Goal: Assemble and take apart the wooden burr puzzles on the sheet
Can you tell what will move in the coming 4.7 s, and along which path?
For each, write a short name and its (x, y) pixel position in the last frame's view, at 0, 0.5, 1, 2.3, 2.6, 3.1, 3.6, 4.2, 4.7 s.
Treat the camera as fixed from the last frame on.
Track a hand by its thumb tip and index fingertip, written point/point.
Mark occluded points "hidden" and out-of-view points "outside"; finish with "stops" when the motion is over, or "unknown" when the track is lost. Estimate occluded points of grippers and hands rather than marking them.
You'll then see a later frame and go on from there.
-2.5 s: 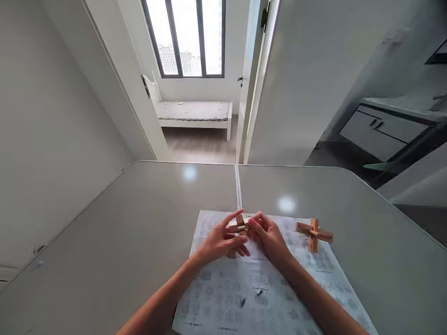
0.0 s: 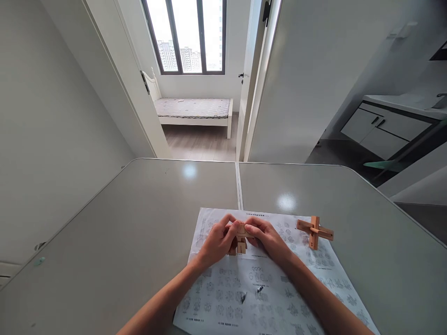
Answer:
small light wooden burr puzzle: (241, 234) (242, 224) (225, 208) (230, 211) (237, 218) (238, 220) stops
small light notched wooden piece: (232, 250) (232, 250) (234, 240) (246, 223) (249, 222) (247, 221) (247, 220) hidden hidden
left hand: (240, 222)/(238, 233) (250, 240)/(247, 218) (233, 215)/(227, 203) (240, 221)/(232, 206) (248, 230)/(238, 213) (249, 232)/(241, 216) (250, 234)/(239, 216) (249, 233)/(240, 213) (249, 236)/(244, 216)
right hand: (245, 225)/(248, 236) (251, 215)/(245, 220) (233, 252)/(232, 226) (235, 235)/(245, 216) (241, 231)/(247, 215) (241, 231)/(246, 214) (242, 233)/(245, 214) (247, 221)/(248, 220) (246, 224)/(245, 224)

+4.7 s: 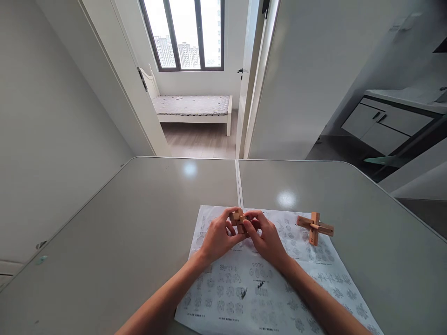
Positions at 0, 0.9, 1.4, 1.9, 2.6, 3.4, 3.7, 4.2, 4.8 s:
small light wooden burr puzzle: (237, 220) (238, 220) (239, 221) (242, 225) (272, 201) (283, 201) stops
left hand: (248, 233)/(243, 213) (250, 235)/(244, 214) (250, 236)/(243, 214) (253, 242)/(245, 216) (243, 223)/(239, 208) (242, 224)/(244, 222) (242, 224)/(244, 229) stops
right hand: (245, 221)/(245, 220) (248, 217)/(245, 225) (248, 217)/(247, 228) (251, 216)/(250, 233) (266, 201)/(267, 205) (250, 213)/(250, 222) (243, 217)/(245, 229) (242, 219)/(244, 232) (240, 220)/(244, 232)

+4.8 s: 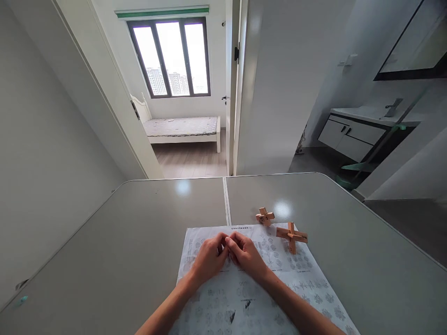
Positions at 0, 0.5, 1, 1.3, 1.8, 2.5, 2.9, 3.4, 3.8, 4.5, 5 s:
large brown wooden cross puzzle: (291, 236) (291, 236) (291, 236) (291, 236) (291, 236) (291, 236) (291, 236) (291, 236) (291, 236) (292, 234) (250, 240)
left hand: (228, 243)/(232, 248) (227, 244)/(232, 247) (223, 250)/(233, 249) (223, 253)/(233, 250) (223, 253)/(233, 251) (222, 255)/(232, 250) (220, 256)/(233, 251) (224, 251)/(232, 252) (228, 248)/(234, 248) (227, 249)/(234, 251) (225, 234)/(232, 239)
right hand: (226, 238)/(231, 250) (225, 240)/(236, 253) (225, 246)/(240, 255) (224, 246)/(239, 255) (224, 246)/(238, 257) (225, 250)/(239, 258) (227, 251)/(239, 258) (226, 249)/(239, 256) (252, 220)/(261, 239) (286, 229)/(295, 248) (245, 259)/(260, 271)

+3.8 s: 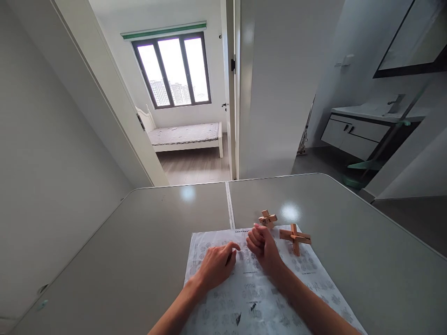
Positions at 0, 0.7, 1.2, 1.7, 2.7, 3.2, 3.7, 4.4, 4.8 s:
large brown wooden cross puzzle: (295, 237) (296, 235) (253, 242) (232, 247) (229, 239) (233, 243) (235, 245) (236, 243) (242, 230)
left hand: (233, 251)/(239, 251) (232, 252)/(240, 254) (229, 237)/(237, 241) (229, 255)/(241, 238) (233, 253)/(230, 227) (243, 259)/(233, 228) (244, 263)/(235, 230) (244, 259)/(244, 245) unknown
right hand: (255, 223)/(265, 241) (289, 231)/(299, 249) (249, 260)/(264, 272) (232, 266)/(247, 281) (234, 246)/(240, 261) (245, 235)/(245, 248) (245, 233)/(250, 247) (246, 231)/(250, 245) (253, 225)/(255, 238)

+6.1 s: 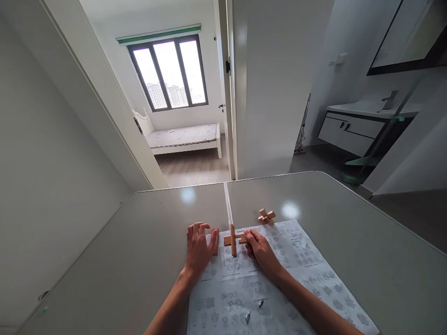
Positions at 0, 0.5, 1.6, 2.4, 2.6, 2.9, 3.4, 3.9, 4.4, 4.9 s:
large brown wooden cross puzzle: (234, 240) (232, 246) (233, 245) (234, 242) (234, 242) (235, 242) (235, 240) (245, 231) (239, 241) (239, 239)
brown slotted wooden slat: hidden hidden hidden hidden hidden hidden hidden (213, 235) (218, 241) (221, 245)
left hand: (216, 231)/(213, 231) (241, 265)/(229, 226) (240, 263)/(229, 228) (237, 260)/(228, 230) (240, 262)/(228, 230) (236, 259)/(229, 230) (235, 257)/(229, 228) (224, 240)/(217, 223) (226, 245)/(221, 225) (229, 252)/(227, 231)
right hand: (245, 230)/(249, 244) (242, 234)/(247, 248) (243, 231)/(249, 245) (246, 229)/(251, 242) (246, 229)/(251, 242) (246, 229)/(252, 242) (246, 228)/(252, 241) (253, 222)/(260, 236) (243, 230)/(251, 244) (247, 228)/(245, 235)

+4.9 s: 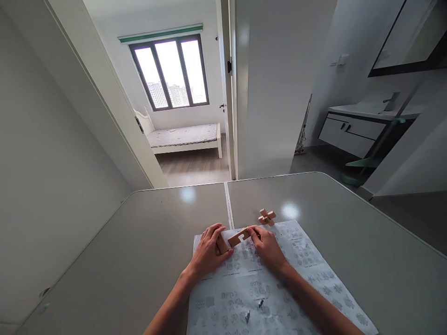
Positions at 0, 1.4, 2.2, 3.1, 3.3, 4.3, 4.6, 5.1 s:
small light wooden burr puzzle: (267, 217) (267, 217) (267, 218) (236, 235) (234, 243) (230, 246) (231, 250) (233, 251)
brown slotted wooden slat: (221, 244) (225, 245) (209, 233) stops
left hand: (229, 251)/(228, 230) (230, 249)/(231, 235) (217, 234)/(212, 226) (232, 247)/(232, 232) (233, 251)/(235, 235) (238, 260)/(234, 239) (240, 264)/(238, 242) (243, 269)/(241, 245)
right hand: (248, 227)/(245, 235) (239, 247)/(232, 243) (255, 224)/(262, 215) (241, 238)/(241, 245) (241, 243)/(243, 254) (238, 246)/(235, 249) (237, 254)/(233, 263) (237, 260)/(236, 266)

